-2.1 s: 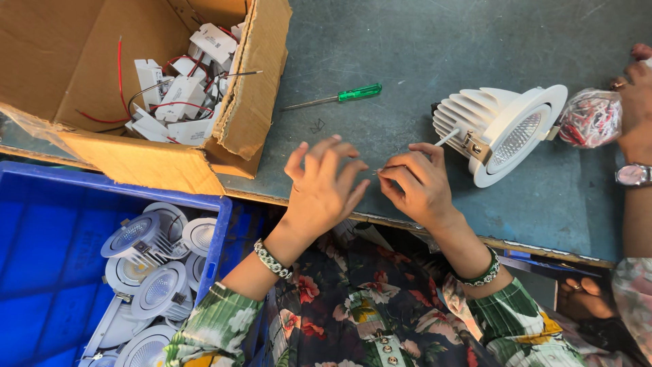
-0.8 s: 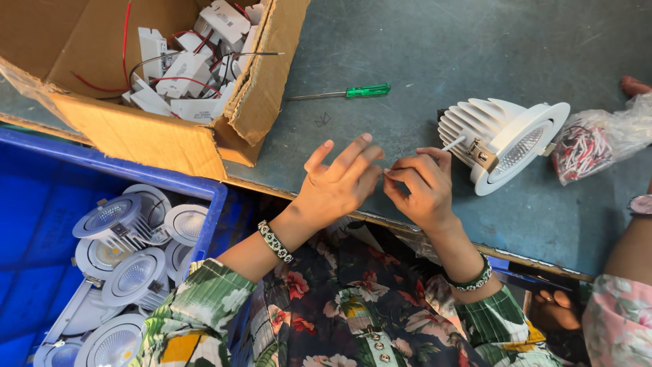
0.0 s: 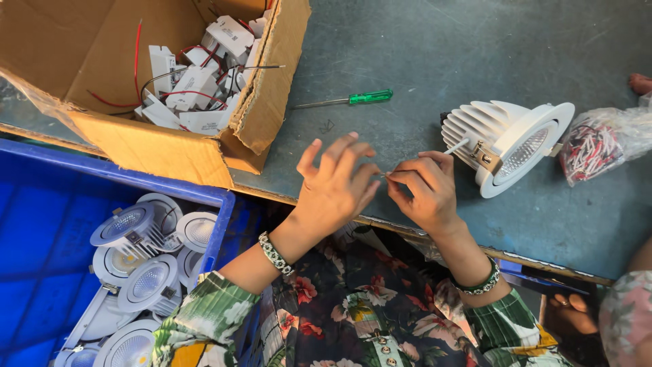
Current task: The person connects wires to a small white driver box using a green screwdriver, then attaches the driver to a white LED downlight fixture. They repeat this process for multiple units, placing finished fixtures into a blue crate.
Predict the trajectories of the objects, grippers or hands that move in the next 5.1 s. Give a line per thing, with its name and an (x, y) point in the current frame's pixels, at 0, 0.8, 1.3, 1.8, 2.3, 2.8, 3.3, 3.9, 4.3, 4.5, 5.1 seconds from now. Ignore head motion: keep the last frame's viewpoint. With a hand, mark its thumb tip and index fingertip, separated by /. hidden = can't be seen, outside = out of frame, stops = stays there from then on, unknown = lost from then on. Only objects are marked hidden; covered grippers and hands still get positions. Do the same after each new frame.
left hand: (375, 179)/(370, 172) (379, 179)/(374, 174) (378, 187)/(368, 172) (359, 163)/(352, 159) (384, 180)/(381, 171) (384, 181)/(381, 176) (368, 187)/(364, 179) (386, 185)/(383, 182) (371, 189)/(370, 186) (384, 189)/(385, 178) (367, 170)/(359, 182)
right hand: (389, 177)/(393, 176) (388, 179)/(393, 177) (388, 180)/(392, 177) (389, 179)/(393, 178) (396, 177)/(401, 173) (394, 181)/(400, 174) (400, 178)/(410, 174) stops

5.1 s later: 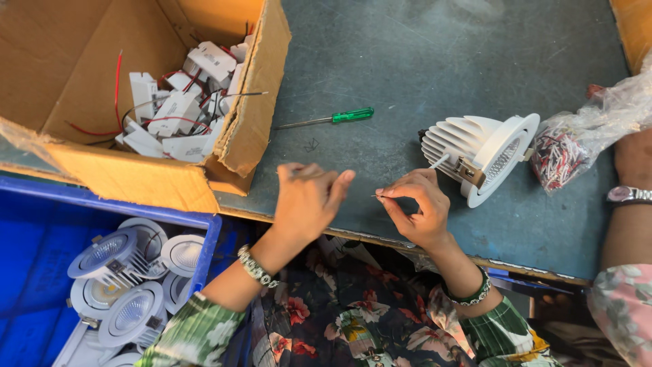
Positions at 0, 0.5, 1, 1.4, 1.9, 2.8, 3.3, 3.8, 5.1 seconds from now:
small white driver box: hidden hidden hidden hidden hidden (332, 193) (339, 180) (350, 188) (356, 207)
left hand: (350, 185)/(343, 197) (366, 201)/(364, 196) (356, 200)/(347, 202) (339, 196)/(336, 199) (202, 40)/(204, 30) (324, 216)/(310, 186) (314, 180)/(328, 158) (360, 208)/(365, 165) (388, 188)/(386, 182)
right hand: (379, 193)/(391, 191) (379, 195)/(391, 192) (380, 186)/(389, 174) (382, 183)/(387, 181) (395, 185)/(403, 181) (399, 191)/(407, 186) (396, 186)/(402, 182) (407, 182)/(408, 178) (397, 191)/(398, 187)

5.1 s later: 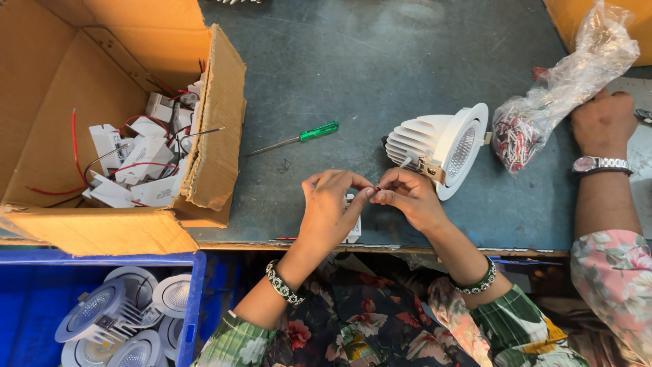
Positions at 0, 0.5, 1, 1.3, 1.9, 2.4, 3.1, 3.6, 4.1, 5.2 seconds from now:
white LED downlight with cable: (441, 149) (442, 144) (437, 144) (436, 144) (433, 144) stops
green screwdriver: (301, 138) (301, 138) (314, 123) (297, 175) (314, 178) (316, 179) (318, 180) (319, 180) stops
left hand: (370, 194)/(367, 188) (332, 162)/(329, 155) (316, 140)/(308, 130) (314, 179)/(307, 170) (331, 185)/(322, 174) (333, 184)/(324, 175) (334, 187)/(325, 178) stops
right hand: (379, 194)/(379, 190) (380, 186)/(380, 180) (369, 191)/(371, 189) (368, 189)/(370, 188) (362, 191)/(366, 189) (361, 191)/(364, 189) (360, 192)/(364, 190) (360, 192)/(365, 191) (360, 193)/(365, 192) (358, 197)/(361, 195)

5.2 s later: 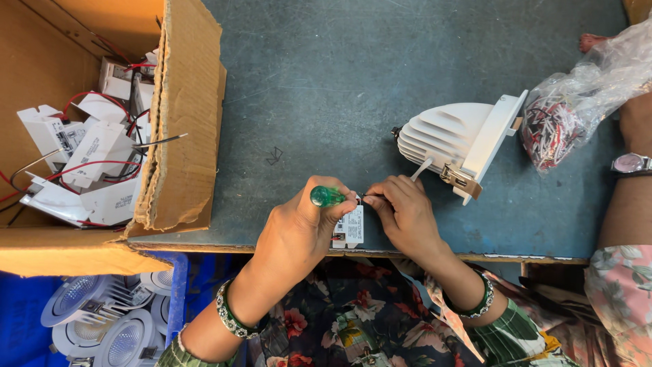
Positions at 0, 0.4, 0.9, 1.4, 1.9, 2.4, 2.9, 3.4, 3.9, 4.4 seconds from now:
green screwdriver: (332, 197) (332, 199) (334, 201) (296, 211) (294, 201) (292, 194) (298, 194) (299, 194) (324, 209) (331, 209)
left hand: (350, 203)/(338, 191) (351, 205)/(339, 193) (354, 206)/(343, 195) (329, 212)/(324, 197) (282, 270)/(275, 245) (313, 200)/(308, 188) (320, 200)/(315, 186) (321, 202)/(315, 188) (345, 211)/(336, 197) (349, 212)/(343, 196)

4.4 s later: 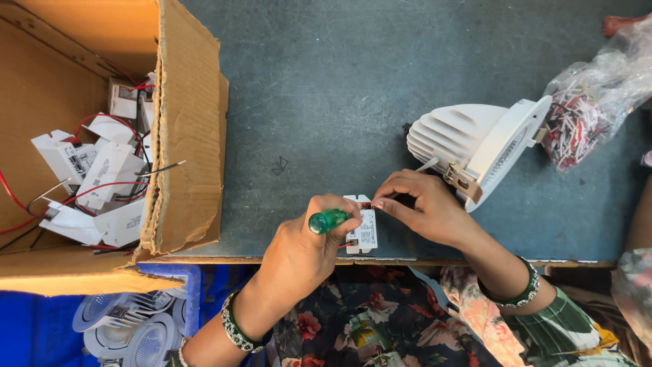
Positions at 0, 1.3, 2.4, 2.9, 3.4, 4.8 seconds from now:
white LED downlight with cable: (479, 147) (484, 131) (479, 128) (479, 124) (482, 128) (484, 140)
green screwdriver: (332, 219) (326, 225) (327, 229) (322, 232) (322, 232) (312, 134)
left hand: (351, 220)/(344, 205) (350, 221)/(339, 203) (350, 219)/(335, 199) (351, 224)/(335, 198) (350, 223)/(333, 198) (370, 195)/(366, 193)
right hand: (379, 204)/(377, 203) (382, 205)/(385, 195) (385, 200)/(375, 193) (377, 202)/(375, 193) (378, 197)/(377, 187) (379, 187)/(378, 183)

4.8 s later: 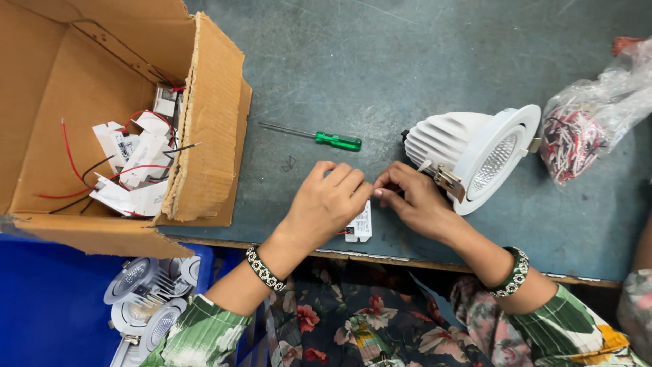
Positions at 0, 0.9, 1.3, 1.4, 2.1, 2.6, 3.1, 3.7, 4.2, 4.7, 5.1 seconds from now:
white LED downlight with cable: (475, 155) (482, 149) (477, 151) (475, 154) (477, 154) (480, 150) (478, 150) (476, 158) (471, 151) (469, 149) (462, 146)
left hand: (364, 194)/(361, 191) (357, 199)/(353, 187) (360, 202)/(360, 197) (361, 201)/(360, 197) (351, 183)/(344, 182) (363, 205)/(366, 198) (371, 238)/(346, 193) (364, 254)/(342, 210) (366, 252)/(343, 211) stops
right hand: (378, 193)/(377, 190) (376, 200)/(380, 192) (376, 203)/(377, 194) (376, 202)/(376, 195) (375, 202)/(379, 196) (378, 204)/(383, 195) (378, 204)/(380, 195) (382, 217)/(379, 213) (381, 213)/(379, 208) (375, 211)/(376, 203) (372, 206)/(376, 185)

